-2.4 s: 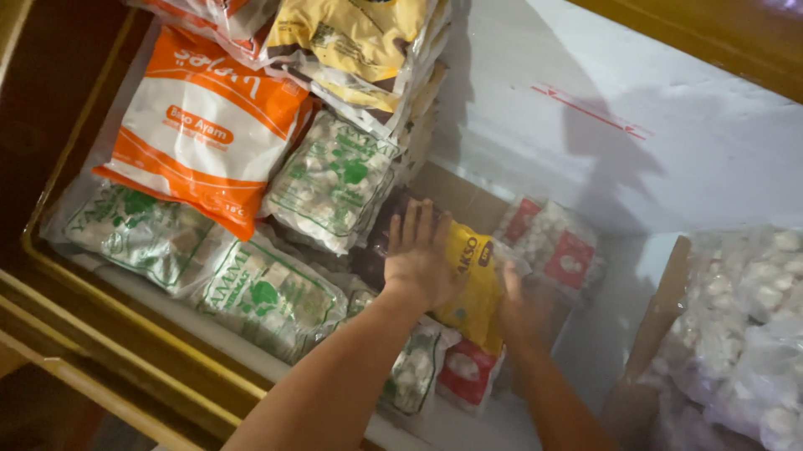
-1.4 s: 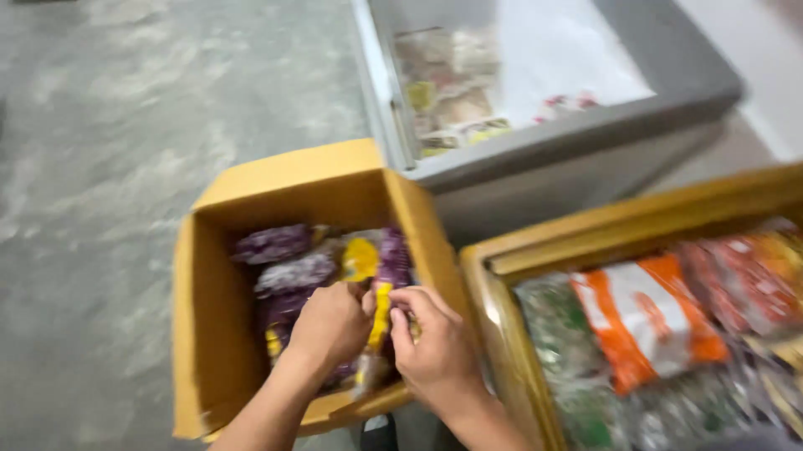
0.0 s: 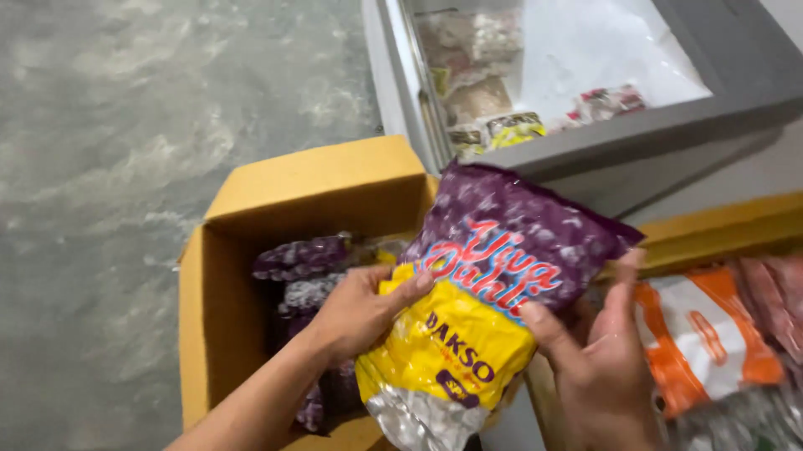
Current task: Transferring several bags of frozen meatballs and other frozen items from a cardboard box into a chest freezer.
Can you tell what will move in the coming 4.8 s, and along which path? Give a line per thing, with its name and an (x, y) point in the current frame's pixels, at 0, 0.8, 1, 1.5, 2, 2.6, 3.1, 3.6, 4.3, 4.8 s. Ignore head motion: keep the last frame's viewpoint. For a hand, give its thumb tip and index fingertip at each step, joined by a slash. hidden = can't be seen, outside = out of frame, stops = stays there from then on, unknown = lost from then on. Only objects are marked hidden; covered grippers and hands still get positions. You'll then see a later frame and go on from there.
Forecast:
purple and yellow bakso bag: (477, 301) outside outside outside outside outside outside outside stops
left hand: (429, 281)/(430, 300) outside outside outside outside outside outside outside (460, 291)/(446, 292) (403, 299)/(403, 273)
right hand: (533, 309)/(611, 234) outside outside outside outside outside outside outside (490, 325)/(495, 305) (423, 296)/(430, 272)

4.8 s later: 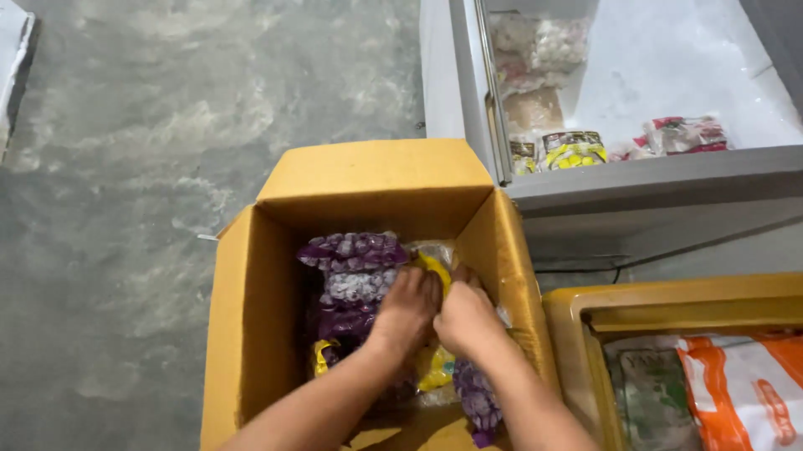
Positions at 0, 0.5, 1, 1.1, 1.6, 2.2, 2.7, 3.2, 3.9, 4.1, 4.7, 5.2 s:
purple and yellow bakso bag: (434, 307) (489, 264) outside outside hidden outside outside outside outside outside outside outside
left hand: (425, 310)/(426, 281) (464, 290)/(467, 224) (733, 257)/(659, 196) outside outside outside outside outside outside outside outside (580, 325)/(562, 329)
right hand: (448, 308)/(457, 281) (554, 226)/(489, 234) outside outside outside outside outside outside outside outside outside (605, 361)/(599, 347)

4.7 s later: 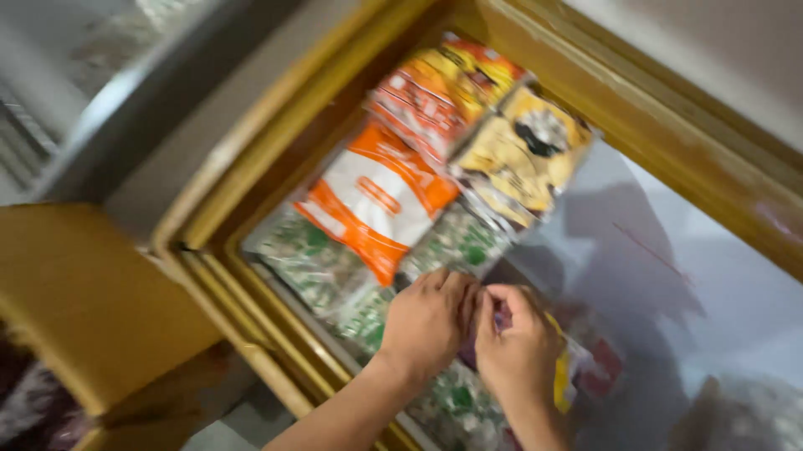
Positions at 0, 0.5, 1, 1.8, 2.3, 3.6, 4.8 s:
purple and yellow bakso bag: hidden hidden (118, 385) (76, 391) outside (570, 331) (522, 331)
left hand: (472, 301)/(467, 291) (15, 271)/(23, 282) (142, 405)/(139, 401) (2, 339)/(12, 346) outside (535, 319)/(530, 299) (535, 351)/(543, 298)
right hand: (480, 295)/(487, 292) outside (92, 354)/(91, 289) (74, 368)/(98, 327) outside (669, 363)/(633, 346) (626, 356)/(628, 353)

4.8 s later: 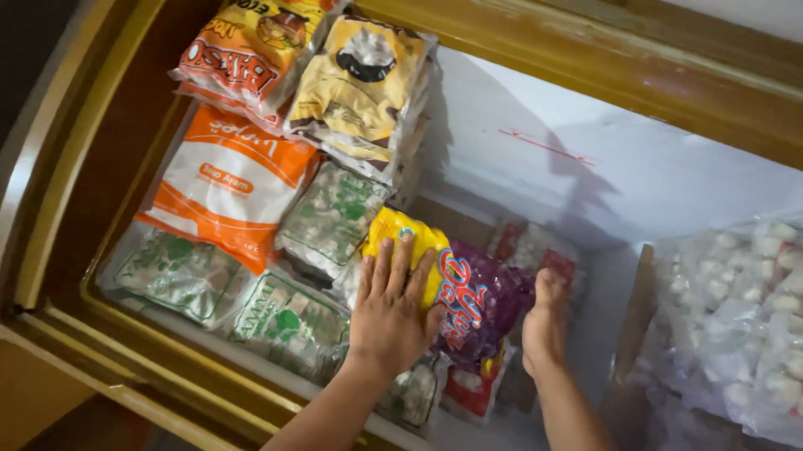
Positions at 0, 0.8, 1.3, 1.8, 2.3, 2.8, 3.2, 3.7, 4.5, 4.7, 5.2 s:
purple and yellow bakso bag: (442, 288) (435, 269) (459, 274) (459, 274) (459, 274) (453, 290) (459, 286) (458, 285) (457, 280) stops
small red-label meatball pack: (555, 261) (555, 261) (555, 261) (572, 271) (574, 320) (532, 387) (512, 381) (515, 377) (522, 374) (522, 374) (509, 377)
left hand: (443, 306)/(430, 248) (570, 295)/(555, 264) (578, 315)/(566, 293) (572, 314)/(561, 304) (577, 361)/(563, 354) (575, 336)/(577, 316) (570, 331)/(574, 316) (569, 329)/(575, 313) (569, 326)/(572, 310) stops
right hand: (546, 272)/(556, 267) (559, 311)/(552, 303) (564, 286)/(541, 290) (562, 290)/(561, 281) (591, 317)/(595, 325) (518, 357)/(518, 368) (513, 356)/(512, 351) (524, 360)/(527, 351) (511, 350)/(520, 324) (509, 337)/(503, 331) (510, 341)/(501, 341)

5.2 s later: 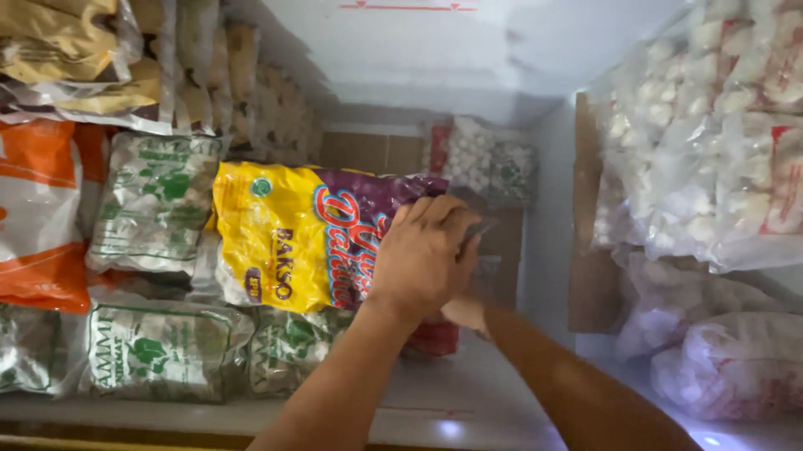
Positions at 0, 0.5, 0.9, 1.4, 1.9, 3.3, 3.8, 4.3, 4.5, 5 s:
purple and yellow bakso bag: (324, 241) (324, 227) (330, 231) (334, 228) (325, 237) (344, 232) (340, 207) (333, 205) stops
small red-label meatball pack: (433, 335) (417, 322) (418, 317) (442, 288) (440, 254) (440, 254) hidden hidden hidden hidden
small red-label meatball pack: (460, 154) (460, 154) (460, 154) (460, 154) (461, 140) (510, 144) (450, 301) (446, 307) (437, 312) (450, 301)
left hand: (475, 241)/(474, 221) (455, 172)/(428, 135) (438, 190)/(399, 179) (447, 173)/(403, 172) (452, 140)/(419, 144) (445, 152)/(421, 139) (431, 170)/(407, 137) (429, 176)/(405, 139) stops
right hand: (448, 279)/(442, 281) (431, 298)/(419, 303) (446, 265)/(465, 254) (458, 244)/(482, 249) (447, 206)/(445, 189) (532, 112)/(535, 119) (465, 300)/(458, 284) (455, 287)/(442, 286) (459, 337)/(441, 284) (464, 308)/(468, 310)

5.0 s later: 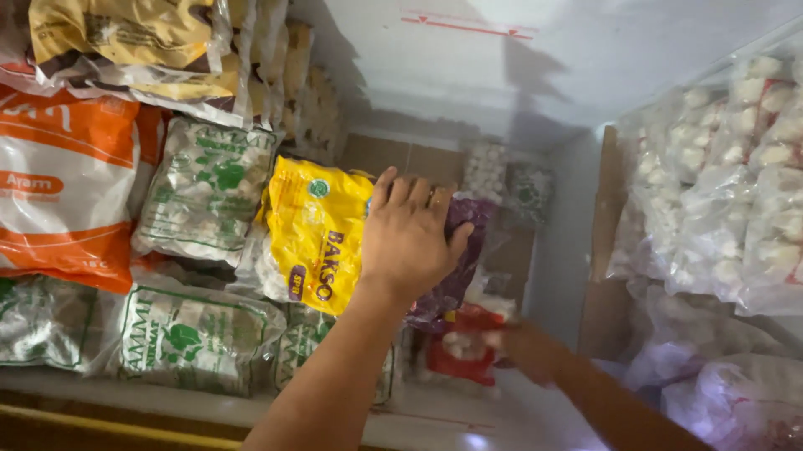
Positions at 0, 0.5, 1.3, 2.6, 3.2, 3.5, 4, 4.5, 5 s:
purple and yellow bakso bag: (366, 242) (367, 241) (364, 238) (365, 235) (365, 237) (364, 232) (396, 237) (396, 237) hidden
small red-label meatball pack: (464, 342) (475, 339) (457, 350) (442, 342) (448, 343) (448, 343) hidden hidden hidden
left hand: (469, 228)/(449, 185) (468, 226)/(448, 183) (462, 225)/(442, 184) (459, 226)/(439, 183) (459, 221)/(433, 177) (449, 214)/(423, 173) (256, 391)/(250, 399) outside outside
right hand: (475, 350)/(477, 350) (504, 328)/(506, 299) (447, 352)/(444, 333) (458, 327)/(458, 306) (500, 288)/(505, 271) (477, 248)/(493, 219) (289, 366)/(306, 351) unknown

